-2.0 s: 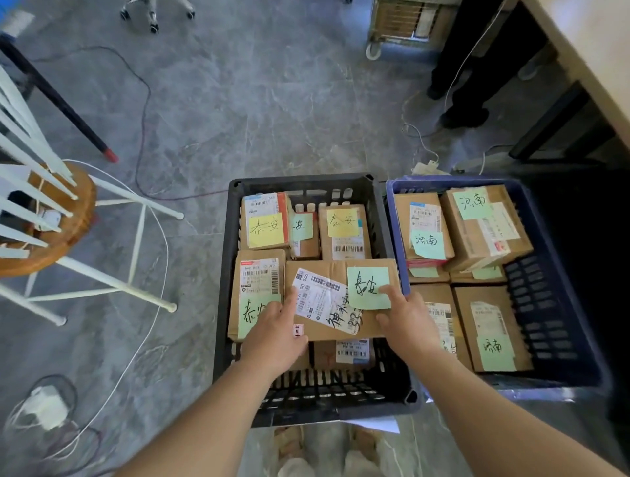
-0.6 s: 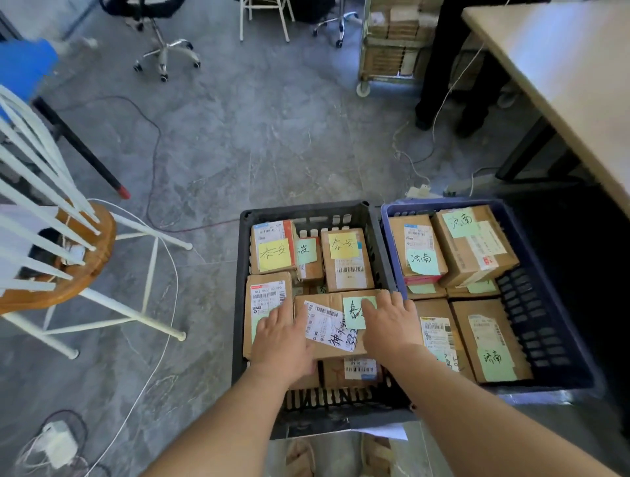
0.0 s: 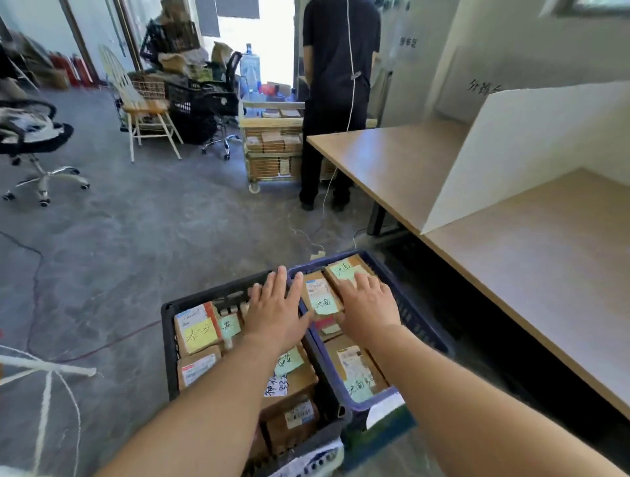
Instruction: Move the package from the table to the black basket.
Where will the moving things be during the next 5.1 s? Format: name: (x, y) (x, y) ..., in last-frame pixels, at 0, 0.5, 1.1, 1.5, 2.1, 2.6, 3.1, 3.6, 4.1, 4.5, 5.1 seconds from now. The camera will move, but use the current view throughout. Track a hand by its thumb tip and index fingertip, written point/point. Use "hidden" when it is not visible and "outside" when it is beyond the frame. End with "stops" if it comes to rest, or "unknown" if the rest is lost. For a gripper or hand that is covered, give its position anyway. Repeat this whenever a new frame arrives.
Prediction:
left hand: (313, 304)/(297, 265) (544, 352)/(523, 295) outside outside outside outside outside outside outside outside outside
right hand: (329, 311)/(339, 280) (571, 367)/(593, 331) outside outside outside outside outside outside outside outside outside

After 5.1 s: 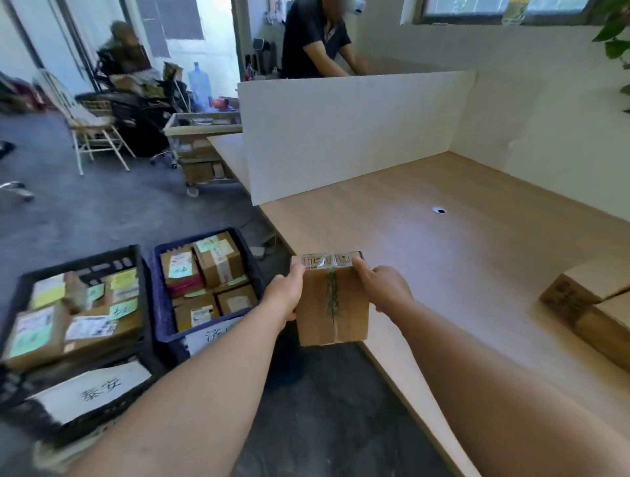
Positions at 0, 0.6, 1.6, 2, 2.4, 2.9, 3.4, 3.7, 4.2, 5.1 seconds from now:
cardboard box with green-printed tape and green note: (331, 299) (214, 306) (156, 245) (136, 255) (100, 276) (111, 278) stops
left hand: (298, 262)/(294, 276) (180, 296)/(171, 280) (144, 266)/(124, 244) (116, 277)/(98, 255) (78, 298)/(64, 277) (91, 297)/(81, 279) (97, 292)/(93, 279) (92, 271)/(84, 256) (119, 257)/(110, 233) (306, 275)/(305, 233)
right hand: (355, 256)/(361, 285) (229, 282)/(238, 253) (178, 255)/(169, 236) (152, 265)/(145, 248) (106, 280)/(111, 269) (114, 280)/(119, 276) (118, 278)/(123, 276) (114, 263)/(123, 254) (130, 253)/(147, 228) (323, 277)/(346, 244)

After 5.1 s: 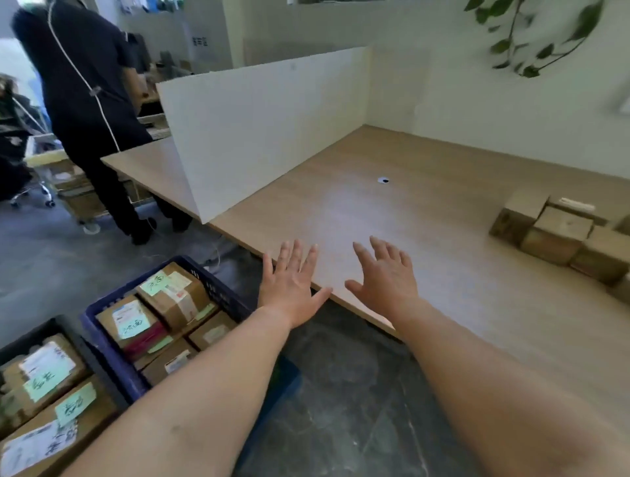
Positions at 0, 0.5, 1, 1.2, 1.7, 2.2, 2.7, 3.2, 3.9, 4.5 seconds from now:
long cardboard box with clear tape and green note: (622, 287) (622, 287) (622, 287) (622, 287) (622, 287) outside outside (566, 310) (406, 281) (271, 291)
left hand: (331, 279)/(313, 236) (458, 272)/(452, 231) (534, 252)/(533, 220) (564, 264)/(563, 237) outside outside (627, 306)/(609, 294) (563, 274)/(527, 268) (383, 262)/(366, 245) (232, 298)/(226, 292)
right hand: (345, 275)/(356, 235) (477, 273)/(502, 239) (557, 256)/(587, 236) (603, 277)/outside outside outside outside (612, 298)/(629, 309) (449, 267)/(453, 247) (295, 277)/(295, 263)

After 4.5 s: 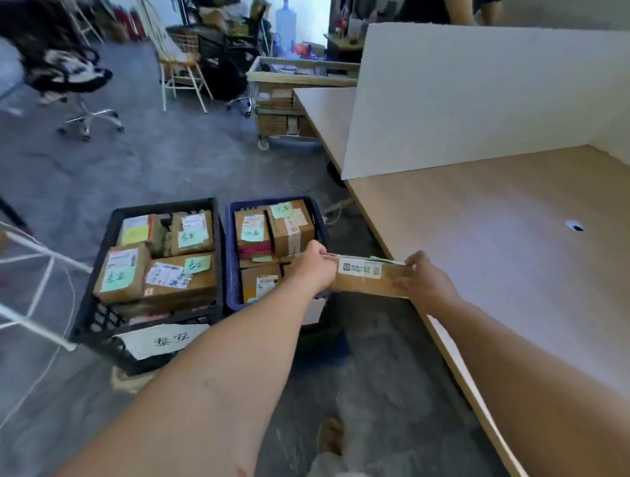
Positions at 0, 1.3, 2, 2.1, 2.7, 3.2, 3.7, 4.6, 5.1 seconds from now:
long cardboard box with clear tape and green note: (366, 275) (203, 222) (156, 299) (158, 300) (165, 300) (180, 308) (178, 303) stops
left hand: (329, 261)/(327, 252) (180, 238)/(149, 212) (119, 305)/(113, 287) (124, 303)/(117, 288) (141, 306)/(139, 300) (159, 312)/(161, 307) (149, 292)/(156, 284) (248, 224)/(229, 190) (343, 224)/(337, 185)
right hand: (398, 277)/(406, 264) (229, 221)/(225, 207) (177, 282)/(180, 285) (178, 284)/(182, 287) (184, 292)/(189, 304) (204, 311)/(210, 306) (198, 267)/(196, 269) (258, 219)/(262, 186) (357, 226)/(370, 189)

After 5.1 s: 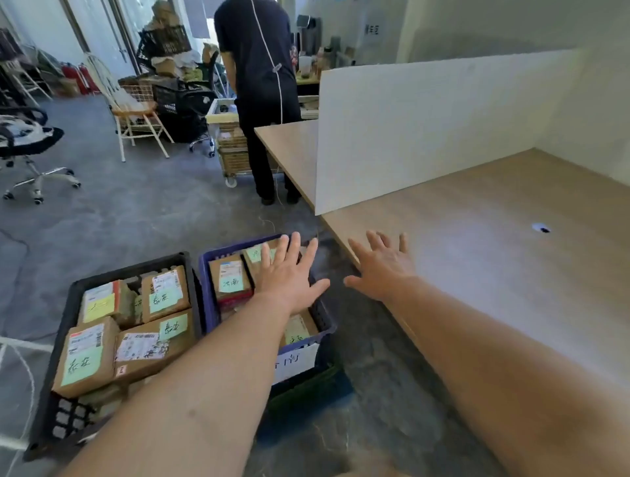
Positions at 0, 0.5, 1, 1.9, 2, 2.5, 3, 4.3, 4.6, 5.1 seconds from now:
small cardboard box with green note: hidden outside outside outside outside outside outside (356, 329) (274, 327) (189, 313)
left hand: (327, 274)/(313, 233) (448, 332)/(444, 270) outside outside outside outside outside (342, 311)/(326, 298) (242, 312)/(232, 318) (156, 328)/(136, 290)
right hand: (341, 273)/(348, 232) (489, 338)/(506, 291) outside outside outside outside outside (368, 324)/(380, 303) (291, 309)/(303, 305) (209, 304)/(205, 268)

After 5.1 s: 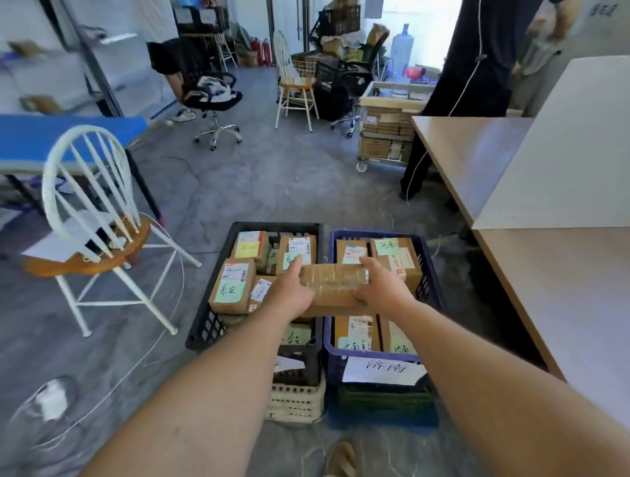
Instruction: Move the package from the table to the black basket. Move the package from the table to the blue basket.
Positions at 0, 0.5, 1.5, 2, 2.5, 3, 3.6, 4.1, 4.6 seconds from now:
small cardboard box with green note: (334, 288) (316, 234) (315, 256) (358, 274) (357, 298) (349, 294) stops
left hand: (309, 292)/(300, 251) (299, 242)/(290, 236) (306, 261)/(294, 240) (344, 286)/(343, 259) (346, 306)/(348, 291) (347, 308)/(347, 297) (355, 289)/(354, 262) (419, 311)/(425, 269) (610, 410)/(621, 347)
right hand: (358, 289)/(362, 252) (335, 243)/(339, 233) (327, 259)/(337, 257) (368, 285)/(369, 267) (369, 313)/(367, 292) (361, 312)/(359, 292) (390, 309)/(391, 286) (435, 325)/(461, 299) outside

